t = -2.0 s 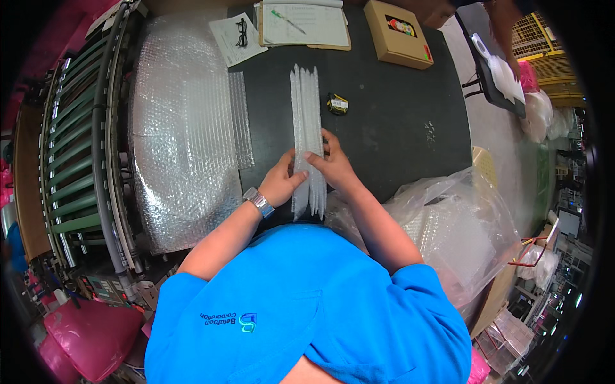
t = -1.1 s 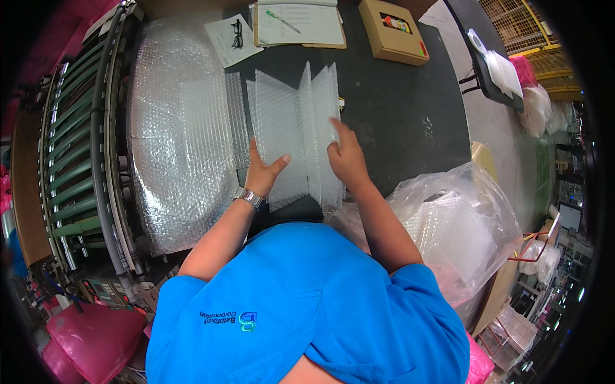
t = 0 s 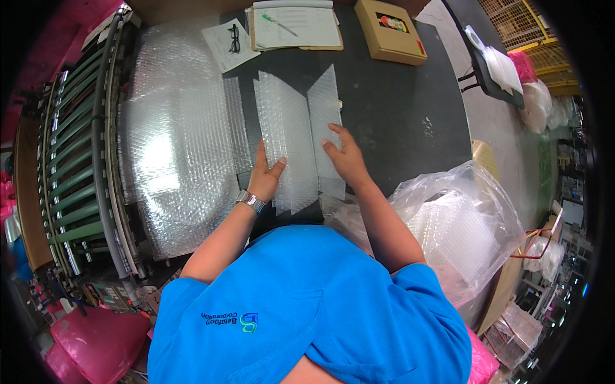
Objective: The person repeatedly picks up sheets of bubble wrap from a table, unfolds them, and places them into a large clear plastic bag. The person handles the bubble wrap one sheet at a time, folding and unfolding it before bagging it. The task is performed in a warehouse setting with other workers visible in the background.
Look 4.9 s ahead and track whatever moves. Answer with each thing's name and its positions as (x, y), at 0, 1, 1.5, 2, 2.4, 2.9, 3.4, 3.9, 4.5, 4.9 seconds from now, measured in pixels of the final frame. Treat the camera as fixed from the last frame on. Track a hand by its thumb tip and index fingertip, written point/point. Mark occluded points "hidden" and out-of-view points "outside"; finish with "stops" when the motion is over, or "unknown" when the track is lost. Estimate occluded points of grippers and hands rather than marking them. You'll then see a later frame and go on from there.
stack of bubble wrap sheets: (300, 139) (315, 136) (321, 134) (316, 137) (313, 142) (310, 164) (497, 188) (459, 241) (472, 257) (466, 250)
large clear plastic bag: (454, 233) (454, 233) (454, 233) (454, 233) (454, 233) (454, 233) (454, 233) (440, 247) (475, 315) (455, 291)
left hand: (286, 160)/(258, 138) (315, 168)/(291, 138) (324, 166)/(302, 137) (277, 155)/(272, 140) (314, 180)/(299, 147) (269, 160)/(271, 144) (302, 211)/(297, 193) (352, 202)/(348, 202) (398, 371)/(411, 353) (458, 291)/(462, 233)
right hand: (324, 145)/(332, 124) (319, 146)/(338, 120) (318, 146)/(334, 121) (346, 144)/(366, 117) (333, 149)/(353, 117) (351, 171)/(350, 148) (496, 218)/(497, 197) (458, 250)/(459, 243) (458, 271)/(454, 258) (481, 298)/(472, 289)

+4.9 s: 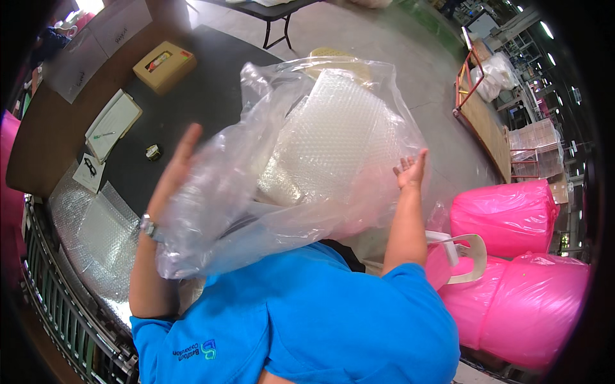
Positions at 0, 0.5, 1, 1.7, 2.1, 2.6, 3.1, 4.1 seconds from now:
stack of bubble wrap sheets: (336, 134) (336, 134) (371, 139) (381, 138) (412, 127) stops
large clear plastic bag: (298, 173) (353, 155) (391, 142) (439, 127) (370, 114) (330, 129) (352, 149) (391, 142)
left hand: (193, 174)/(208, 132) (289, 192)/(301, 186) (217, 88)/(262, 98) (284, 172)/(300, 170) (201, 108)/(221, 84) (212, 132)/(223, 116) (280, 162)/(293, 171) (335, 137)/(346, 119)
right hand: (427, 150)/(418, 154) (359, 134)/(378, 116) (364, 147)/(377, 138) (353, 147)/(376, 135) (340, 136)/(345, 119) (370, 188)/(387, 186) (424, 168)/(413, 156) (500, 148)/(486, 140)

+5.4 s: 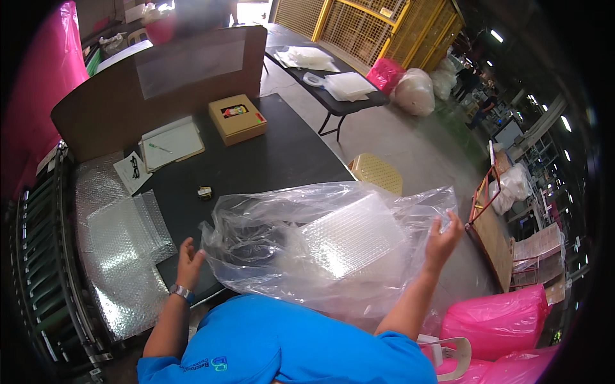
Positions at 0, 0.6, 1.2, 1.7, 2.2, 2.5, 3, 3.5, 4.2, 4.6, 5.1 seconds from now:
stack of bubble wrap sheets: (128, 235) (128, 235) (128, 235) (122, 242) (123, 241) (123, 241) (117, 235) (113, 216) (170, 246) (154, 251) (156, 233)
large clear plastic bag: (332, 250) (353, 241) stops
left hand: (203, 254)/(190, 239) (175, 289)/(171, 281) (151, 294)/(150, 292) (117, 278)/(115, 275) (117, 276)/(117, 274) (113, 274)/(117, 278) (98, 248)/(93, 248) (111, 230)/(113, 224) (165, 262)/(175, 258) (146, 274)/(149, 268) (143, 265)/(140, 246)
right hand: (432, 220)/(443, 214) (315, 216)/(323, 204) (170, 208)/(178, 216) (143, 220)/(145, 226) (146, 217)/(147, 222) (146, 218)/(147, 222) (143, 223)/(143, 227) (115, 225)/(120, 211) (186, 258)/(176, 223) (178, 268)/(168, 230) (181, 249)/(192, 207)

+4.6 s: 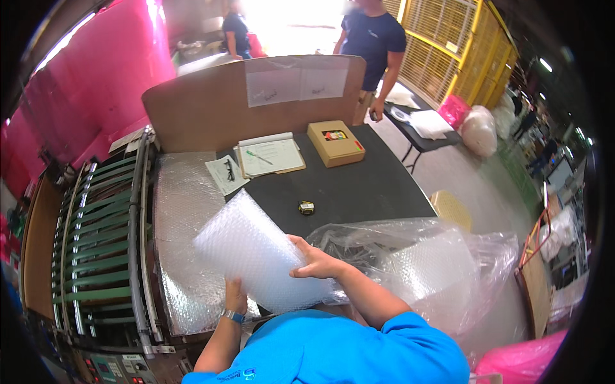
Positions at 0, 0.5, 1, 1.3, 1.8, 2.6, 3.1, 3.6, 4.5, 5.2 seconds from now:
stack of bubble wrap sheets: (261, 254) (283, 237) (366, 191) (368, 192) (333, 205) (278, 225) (272, 223) (286, 218) (280, 221) (296, 202)
left hand: (239, 275)/(237, 270) (259, 266)/(248, 247) (310, 261)/(309, 247) (302, 260)/(304, 264) (285, 246)/(266, 218) (246, 242)/(268, 230) (235, 242)/(255, 230) (241, 237)/(257, 227) (240, 235)/(264, 227) (259, 236)/(262, 219)
right hand: (293, 274)/(286, 235) (309, 255)/(319, 218) (390, 203)/(373, 198) (395, 197)/(364, 195) (361, 202)/(354, 182) (337, 204)/(323, 210) (338, 195)/(338, 206) (337, 193)/(341, 204) (357, 187)/(349, 196) (386, 169)/(383, 183)

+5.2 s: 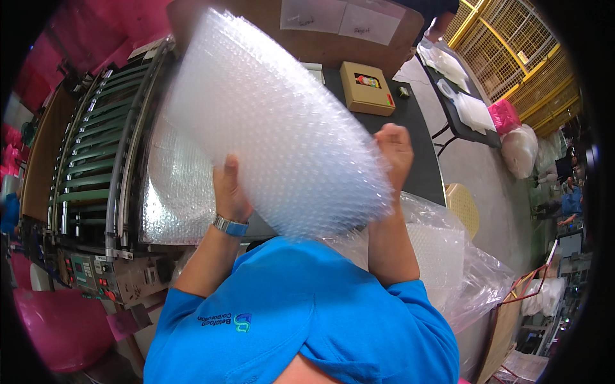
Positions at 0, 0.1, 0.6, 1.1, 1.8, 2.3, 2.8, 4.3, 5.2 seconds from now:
stack of bubble wrap sheets: (279, 130) (255, 131) (246, 143) (254, 154) (241, 155) (275, 160) (320, 177) (308, 167) (317, 158)
left hand: (223, 157)/(239, 140) (212, 160)/(226, 144) (217, 175)/(208, 152) (216, 183)/(220, 163) (209, 175)/(207, 165) (240, 187)/(229, 163) (285, 203)/(266, 173) (277, 200)/(255, 161) (274, 190)/(255, 157)
right hand: (397, 125)/(389, 141) (420, 123)/(411, 136) (353, 121)/(346, 124) (313, 95)/(309, 106) (355, 139)/(345, 149) (381, 167)/(370, 176) (419, 206)/(409, 214) (417, 188)/(405, 196) (420, 196)/(409, 201)

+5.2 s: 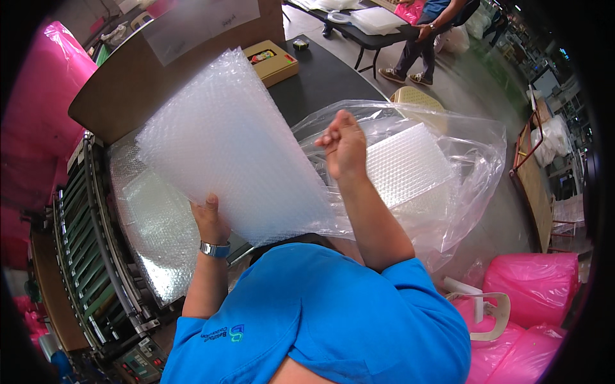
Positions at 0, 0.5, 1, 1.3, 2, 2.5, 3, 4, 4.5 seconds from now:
stack of bubble wrap sheets: (235, 149) (237, 147) (307, 141) (392, 172) (434, 174) (401, 157) (392, 153) (371, 145) (371, 145)
stack of bubble wrap sheets: (159, 211) (159, 211) (159, 211) (159, 211) (159, 211) (159, 211) (159, 211) (159, 211) (155, 198)
large clear plastic bag: (408, 182) (408, 182) (408, 182) (378, 191) (387, 191) (356, 158) (443, 178) (331, 156) (331, 156)
left hand: (212, 197)/(192, 181) (220, 196)/(193, 176) (240, 174)/(251, 166) (297, 204)/(290, 209) (298, 207)/(278, 216) (227, 112)/(242, 100) (402, 143)/(420, 42) (198, 251)/(194, 246) (166, 211)/(156, 207)
right hand: (334, 118)/(328, 128) (312, 138)/(308, 146) (346, 147)/(361, 119) (409, 180)/(422, 176) (448, 194)/(458, 196) (416, 175)/(434, 166) (386, 215)/(396, 189) (211, 167)/(221, 173) (171, 194)/(180, 189)

